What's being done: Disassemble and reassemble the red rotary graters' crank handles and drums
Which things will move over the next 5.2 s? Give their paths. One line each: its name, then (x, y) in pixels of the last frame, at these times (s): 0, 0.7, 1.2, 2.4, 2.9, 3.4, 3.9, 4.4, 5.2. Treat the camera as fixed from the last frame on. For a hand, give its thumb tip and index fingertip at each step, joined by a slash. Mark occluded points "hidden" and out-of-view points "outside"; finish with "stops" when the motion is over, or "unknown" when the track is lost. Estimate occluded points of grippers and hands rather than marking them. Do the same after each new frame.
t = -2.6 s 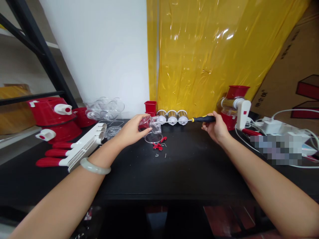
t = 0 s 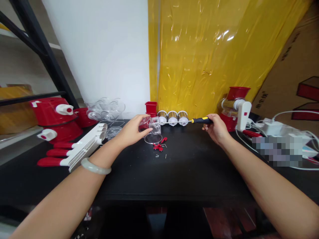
right hand: (207, 115)/(209, 118) (213, 110)/(208, 118) (214, 109)/(207, 118) (208, 112)/(208, 119) (207, 113)/(208, 119) (206, 115)/(209, 117) (204, 118)/(208, 116) (205, 117)/(208, 117) (210, 112)/(207, 118)

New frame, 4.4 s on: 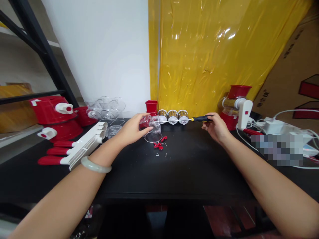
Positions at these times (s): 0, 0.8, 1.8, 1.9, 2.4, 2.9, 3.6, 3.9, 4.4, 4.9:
right hand: (206, 116)/(208, 116) (210, 110)/(207, 117) (208, 116)/(207, 118) (209, 116)/(207, 116) (207, 115)/(208, 116) stops

